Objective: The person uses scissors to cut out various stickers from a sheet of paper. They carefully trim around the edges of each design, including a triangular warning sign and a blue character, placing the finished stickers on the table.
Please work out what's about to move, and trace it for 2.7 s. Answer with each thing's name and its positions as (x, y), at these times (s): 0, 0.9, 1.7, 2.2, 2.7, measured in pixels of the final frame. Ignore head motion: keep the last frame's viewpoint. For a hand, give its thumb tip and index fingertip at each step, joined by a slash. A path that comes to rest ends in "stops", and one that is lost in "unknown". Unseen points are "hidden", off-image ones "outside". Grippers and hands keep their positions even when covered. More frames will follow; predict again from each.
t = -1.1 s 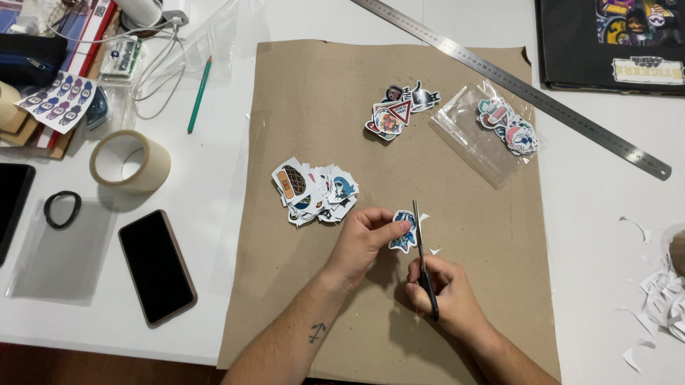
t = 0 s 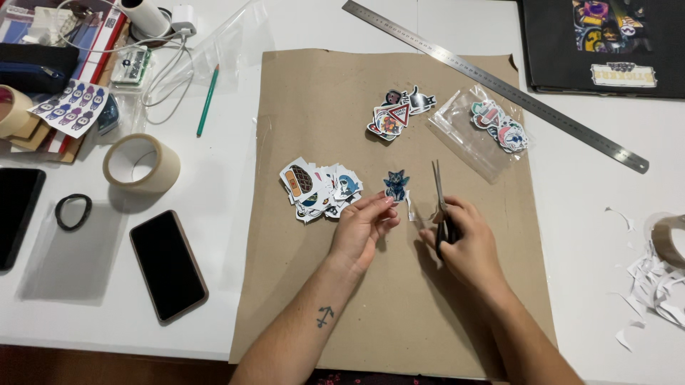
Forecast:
black-handled scissors: (443, 214) (659, 258) (483, 247) (586, 275) (550, 265)
blue character sticker: (396, 185) (429, 223) (401, 114) (404, 108) (404, 108)
left hand: (391, 201)/(391, 195) (409, 219)/(410, 217) (391, 121)/(386, 108) (299, 194)/(284, 155) (287, 171)/(286, 166)
right hand: (422, 231)/(436, 222) (633, 240)/(660, 239) (467, 250)/(462, 222) (565, 253)/(596, 245) (505, 276)/(523, 261)

